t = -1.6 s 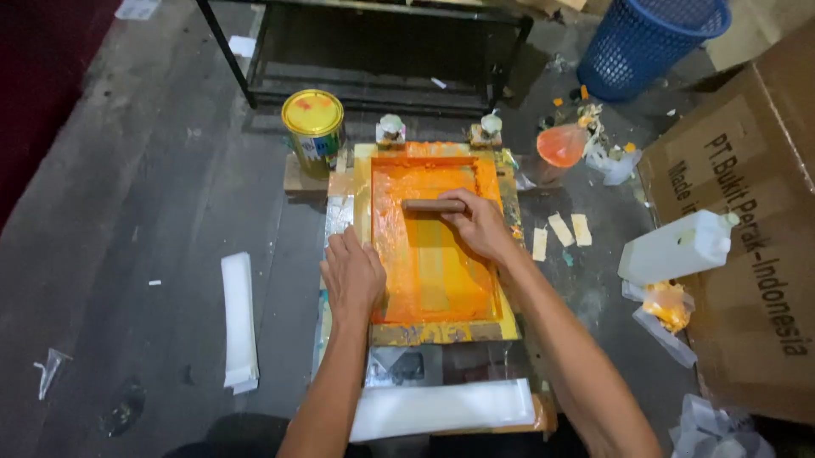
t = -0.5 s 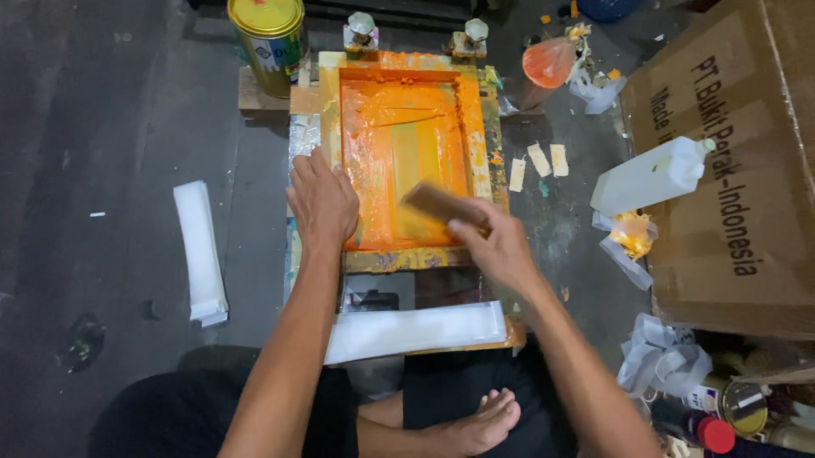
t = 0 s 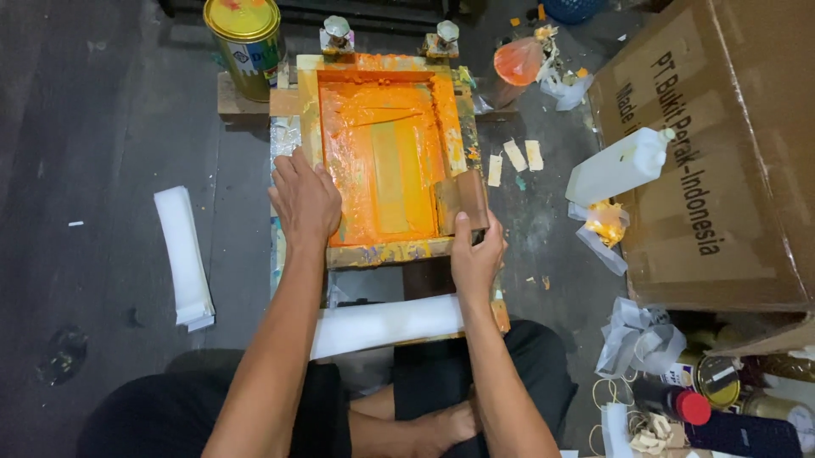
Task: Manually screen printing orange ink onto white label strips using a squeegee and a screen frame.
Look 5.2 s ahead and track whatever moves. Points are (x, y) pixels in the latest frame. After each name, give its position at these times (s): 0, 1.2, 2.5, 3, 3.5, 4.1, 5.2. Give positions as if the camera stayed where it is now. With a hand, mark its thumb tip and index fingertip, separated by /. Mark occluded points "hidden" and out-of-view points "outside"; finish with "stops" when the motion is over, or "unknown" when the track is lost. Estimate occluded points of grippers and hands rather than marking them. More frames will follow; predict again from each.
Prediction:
wooden screen frame with orange ink: (385, 159) (388, 187) (390, 131) (383, 143) (385, 170) (389, 161) (389, 161)
translucent white label strip: hidden hidden (383, 238) (413, 331) (447, 313) (275, 344) (164, 251)
left hand: (319, 165)/(302, 152) (325, 271)/(301, 228) (303, 176)/(271, 142) (316, 218)/(282, 187) (331, 274)/(303, 243) (311, 298)/(330, 297) (172, 197)/(175, 200)
right hand: (460, 217)/(479, 209) (487, 275)/(486, 263) (388, 280)/(399, 254) (435, 318)/(437, 297) (493, 292)/(496, 269) (327, 365)/(327, 337) (221, 288)/(227, 288)

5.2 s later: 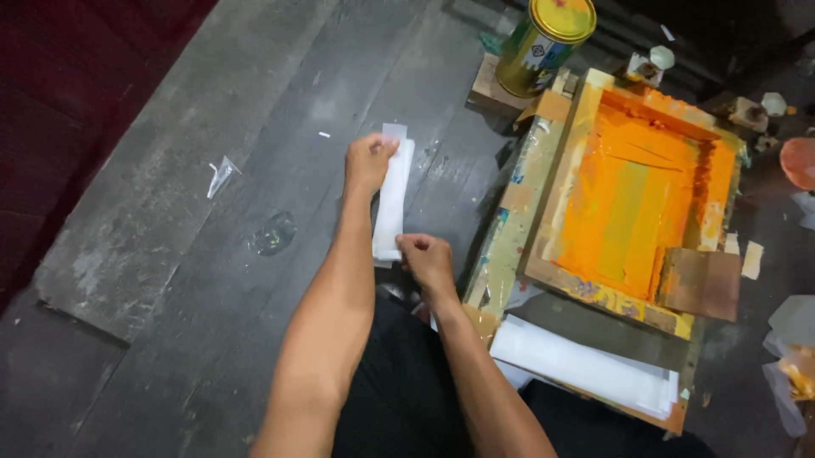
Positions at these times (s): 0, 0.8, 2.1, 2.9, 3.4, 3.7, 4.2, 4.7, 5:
translucent white label strip: hidden hidden hidden hidden hidden (615, 369) (607, 353) (592, 335) (590, 333)
left hand: (394, 143)/(392, 147) (391, 174)/(384, 176) (384, 171)/(378, 168) (535, 375)/(551, 318) (536, 362)/(553, 330) (541, 365)/(558, 330) (524, 334)/(536, 303) (511, 324)/(523, 289) (508, 327)/(519, 291)
right hand: (399, 239)/(401, 242) (401, 243)/(400, 242) (415, 231)/(409, 240) (605, 382)/(630, 354) (663, 384)/(689, 371) (671, 384)/(697, 372) (671, 382)/(679, 374) (674, 399)/(674, 387) (670, 396)/(673, 387)

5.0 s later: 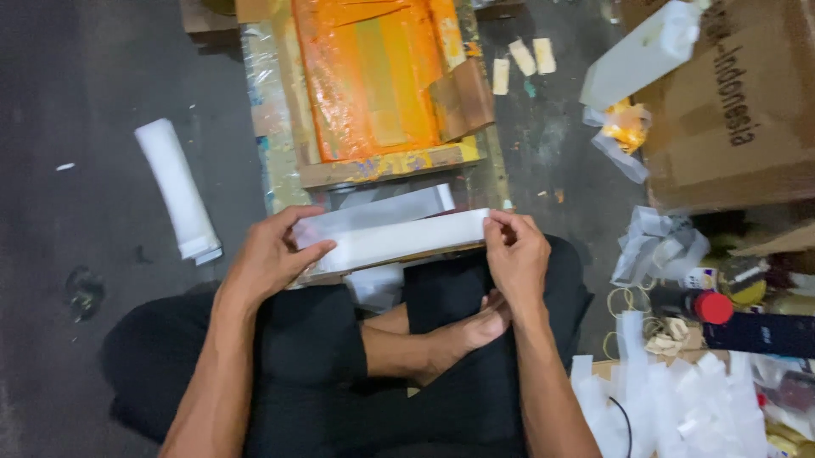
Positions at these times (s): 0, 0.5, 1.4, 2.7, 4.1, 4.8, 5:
stack of white label strips: (401, 240) (407, 244) (405, 246) (395, 257) (421, 243) (388, 263) (388, 263)
left hand: (328, 249)/(322, 212) (314, 244)/(309, 210) (315, 254)/(316, 214) (250, 262)/(222, 168) (379, 272)/(378, 239) (313, 220)/(320, 213) (316, 191)/(319, 175)
right hand: (490, 224)/(490, 215) (374, 273)/(369, 236) (381, 256)/(368, 231) (349, 275)/(342, 217) (480, 229)/(500, 210) (413, 213)/(422, 166) (419, 217)/(410, 209)

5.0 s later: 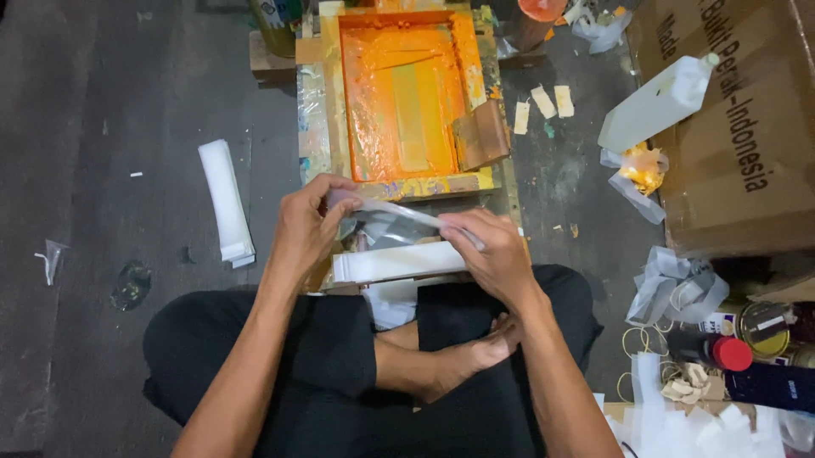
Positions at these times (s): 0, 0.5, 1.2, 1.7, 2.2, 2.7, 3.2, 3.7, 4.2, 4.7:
wooden screen frame with orange ink: (405, 102) (406, 94) (410, 38) stops
translucent white label strip: (407, 216) (473, 244) (409, 162) (412, 156) (409, 149) stops
left hand: (352, 203)/(356, 189) (353, 199)/(337, 176) (319, 76)/(297, 65) (311, 69)/(293, 60) stops
right hand: (445, 231)/(437, 224) (504, 266)/(489, 255) (424, 223)/(415, 208) (418, 205)/(410, 186) (415, 202)/(412, 183) stops

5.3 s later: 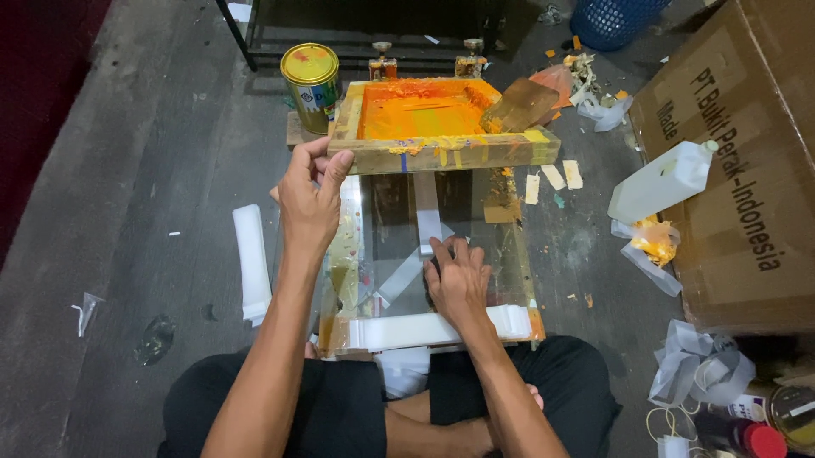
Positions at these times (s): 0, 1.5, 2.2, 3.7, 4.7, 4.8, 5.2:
wooden squeegee: (520, 107) (477, 164) (430, 184) (435, 214) stops
wooden screen frame with orange ink: (432, 122) (421, 158) stops
left hand: (349, 152)/(330, 143) (372, 160)/(358, 168) (369, 166)/(356, 165) (362, 160)/(355, 159) stops
right hand: (428, 264)/(430, 242) (470, 189)/(480, 180) (442, 208)/(425, 194) (453, 241)/(435, 226) (452, 238)/(437, 216) (449, 239)/(439, 217) (448, 238)/(439, 222)

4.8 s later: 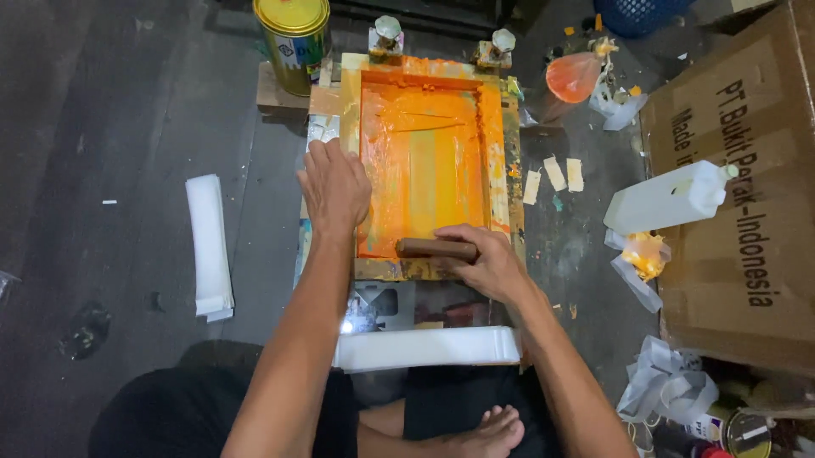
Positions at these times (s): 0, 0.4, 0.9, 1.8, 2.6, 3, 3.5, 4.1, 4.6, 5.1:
wooden squeegee: (437, 249) (438, 249) (427, 137) (436, 247) (427, 240) (446, 222) (436, 197) (426, 211) (430, 256) (418, 135)
right hand: (444, 260)/(436, 235) (444, 260)/(436, 243) (437, 150)/(427, 128) (454, 249)/(437, 238) (444, 244)/(432, 232) (443, 241)/(452, 224) (445, 207)/(442, 190) (439, 220)/(432, 207) (449, 262)/(433, 248) (427, 149)/(419, 130)

